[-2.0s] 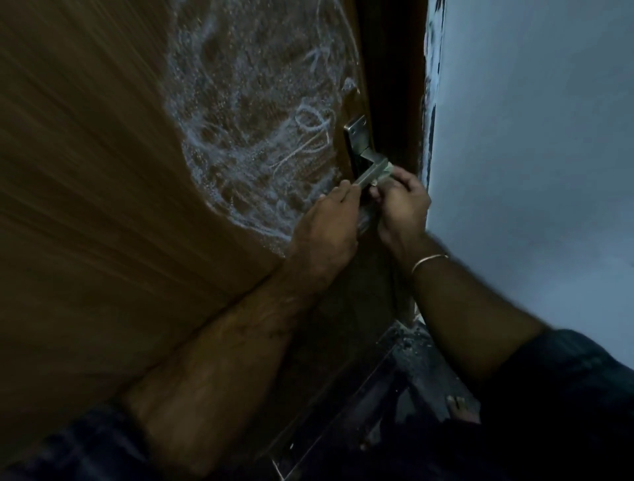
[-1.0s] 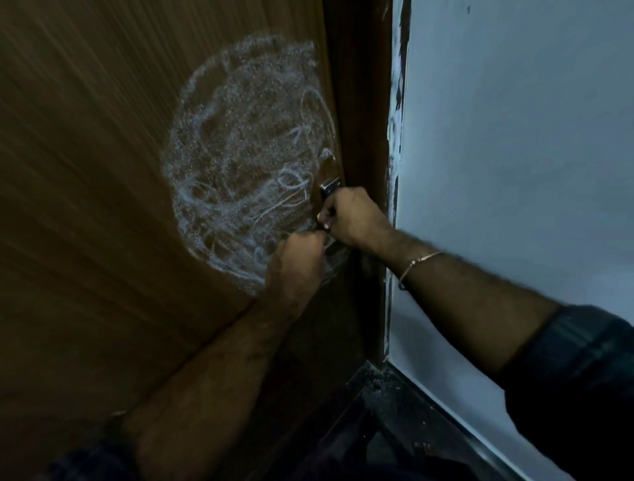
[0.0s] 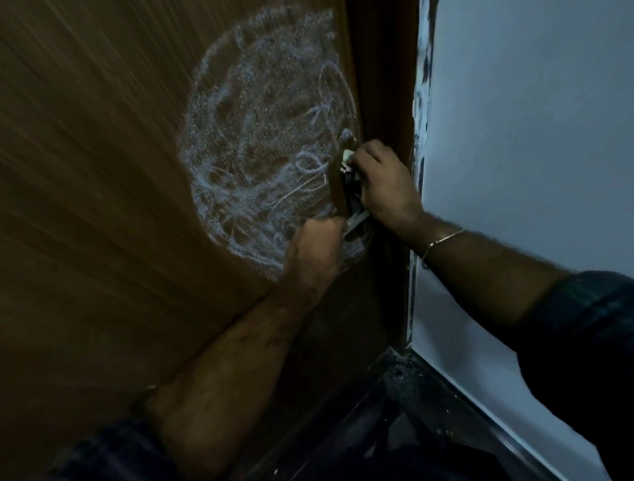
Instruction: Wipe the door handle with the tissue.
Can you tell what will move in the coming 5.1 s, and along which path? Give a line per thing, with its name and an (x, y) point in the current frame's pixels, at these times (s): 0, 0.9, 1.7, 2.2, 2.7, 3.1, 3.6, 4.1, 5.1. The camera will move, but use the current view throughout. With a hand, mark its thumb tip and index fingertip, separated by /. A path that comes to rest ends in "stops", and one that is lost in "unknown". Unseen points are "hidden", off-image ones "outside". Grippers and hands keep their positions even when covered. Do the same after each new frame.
pale green tissue: (348, 160) (360, 227) (373, 225) (364, 207) (350, 218) (336, 228) (348, 217) (362, 217) (363, 215)
left hand: (341, 229)/(344, 223) (340, 231)/(344, 224) (326, 226)/(333, 215) (333, 236)/(336, 222) (340, 237)/(339, 227) (329, 233)/(336, 229) (312, 216)/(317, 216) (340, 220)/(342, 217) (319, 195)/(329, 199)
right hand: (362, 176)/(352, 162) (359, 241)/(356, 237) (373, 229)/(375, 223) (372, 203)/(368, 198) (341, 239)/(337, 237) (340, 228)/(338, 223) (374, 199)/(374, 192) (369, 162)/(379, 147) (364, 210)/(351, 195)

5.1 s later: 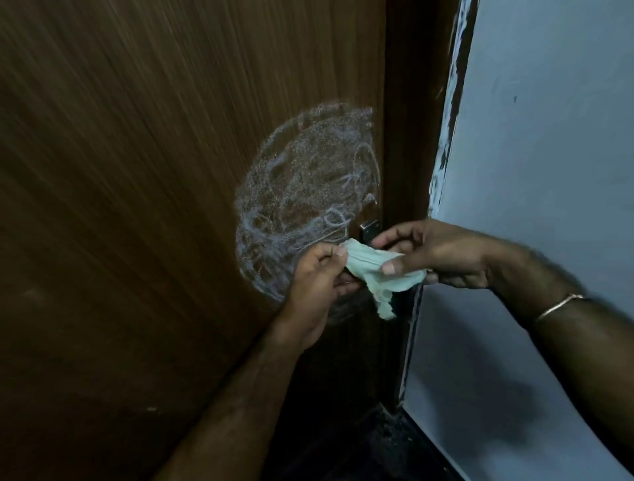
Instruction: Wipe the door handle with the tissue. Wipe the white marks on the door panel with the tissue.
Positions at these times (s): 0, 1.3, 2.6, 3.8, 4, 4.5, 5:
pale green tissue: (380, 272) (382, 271) (380, 290) (379, 252) (365, 266) (367, 255) (381, 198)
left hand: (343, 249)/(351, 253) (358, 272)/(362, 273) (356, 297)/(344, 250) (368, 282)/(379, 260) (356, 230)/(379, 248) (366, 249)/(361, 238) (366, 201)/(367, 198)
right hand: (384, 269)/(371, 252) (398, 243)/(388, 246) (400, 258)/(419, 256) (385, 224)/(391, 215) (367, 248)/(369, 243) (370, 250)/(360, 248) (391, 194)/(389, 190)

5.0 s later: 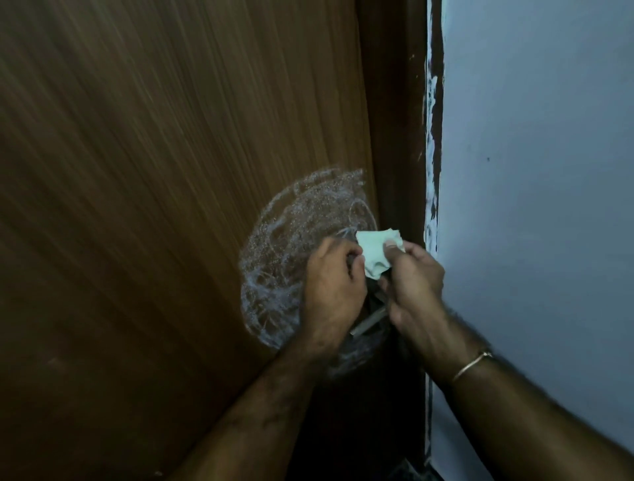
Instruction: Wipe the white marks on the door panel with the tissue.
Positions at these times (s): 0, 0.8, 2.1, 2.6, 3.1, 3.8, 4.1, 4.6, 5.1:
pale green tissue: (376, 250) (348, 165) (283, 204) (277, 172) (257, 206) (249, 206) (235, 225) (235, 255) (242, 309)
left hand: (362, 254)/(362, 251) (300, 213)/(280, 159) (272, 228)/(262, 175) (238, 257)/(228, 203) (233, 267)/(223, 214) (216, 272)/(210, 226) (214, 273)/(205, 231) (212, 281)/(205, 239) (210, 285)/(201, 238)
right hand: (386, 245)/(384, 241) (351, 176)/(353, 157) (291, 206)/(279, 197) (288, 168)/(281, 158) (269, 207)/(260, 201) (263, 208)/(251, 201) (251, 224)/(239, 217) (247, 259)/(239, 252) (259, 303)/(247, 298)

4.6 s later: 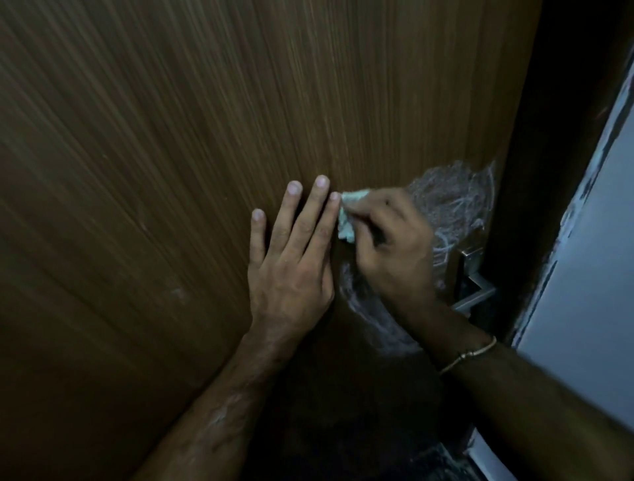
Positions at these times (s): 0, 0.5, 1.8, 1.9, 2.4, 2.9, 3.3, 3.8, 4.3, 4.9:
pale green tissue: (349, 213) (345, 270) (490, 149) (485, 150) (457, 171) (395, 197) (469, 170) (488, 218) (481, 229) (437, 197)
left hand: (323, 237)/(325, 191) (318, 241)/(320, 190) (341, 227)/(354, 165) (336, 224)/(354, 164) (337, 226)/(355, 164) (335, 225)/(354, 166) (342, 228)/(354, 166) stops
right hand: (360, 219)/(353, 209) (363, 267)/(352, 260) (499, 153)/(500, 136) (477, 168)/(474, 149) (462, 182)/(459, 164) (406, 213)/(395, 198) (465, 193)/(463, 172) (480, 229)/(498, 202) (483, 237)/(479, 223) (450, 215)/(443, 202)

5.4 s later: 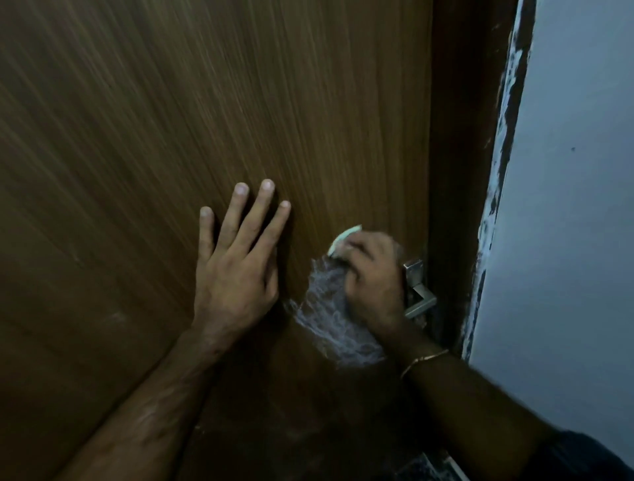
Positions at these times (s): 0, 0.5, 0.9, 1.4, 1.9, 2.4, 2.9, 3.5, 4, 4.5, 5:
pale green tissue: (343, 240) (302, 273) (298, 272) (395, 238) (355, 300) (323, 341) (322, 369) (317, 357) (332, 350) (338, 346) (352, 363)
left hand: (268, 246)/(279, 195) (268, 252)/(279, 194) (266, 251)/(277, 196) (269, 255)/(279, 201) (330, 298)/(334, 275) (319, 329)/(319, 328) (293, 337)/(306, 345) (288, 335)/(303, 323) (325, 301)/(323, 309) (337, 303)/(329, 300) (346, 347)/(350, 350)
right hand: (357, 255)/(344, 248) (307, 286)/(302, 280) (308, 280)/(302, 276) (407, 249)/(395, 239) (366, 310)/(347, 288) (334, 356)/(333, 333) (334, 374)/(338, 357) (355, 401)/(356, 373) (335, 357)/(354, 311) (350, 341)/(348, 308) (364, 353)/(358, 352)

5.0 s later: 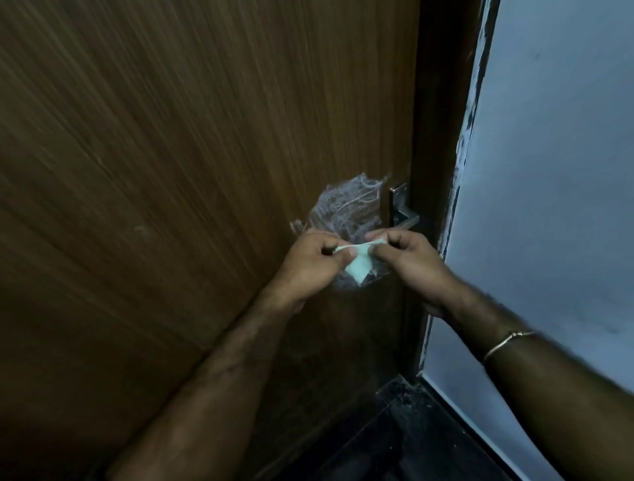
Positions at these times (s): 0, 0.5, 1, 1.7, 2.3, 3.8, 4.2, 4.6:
pale green tissue: (361, 260) (360, 251) (356, 251) (375, 224) (366, 179) (303, 225) (376, 179) (369, 181)
left hand: (353, 249)/(357, 250) (347, 245)/(348, 239) (343, 249)/(353, 243) (345, 228)/(352, 213) (303, 213)/(304, 186) (269, 220)/(286, 180) (267, 228)/(286, 180) (268, 228)/(286, 178)
right hand: (371, 248)/(365, 250) (364, 242)/(351, 240) (368, 245)/(359, 238) (383, 221)/(382, 215) (371, 178)/(371, 167) (311, 223)/(303, 218) (380, 180)/(380, 171) (380, 175)/(380, 164)

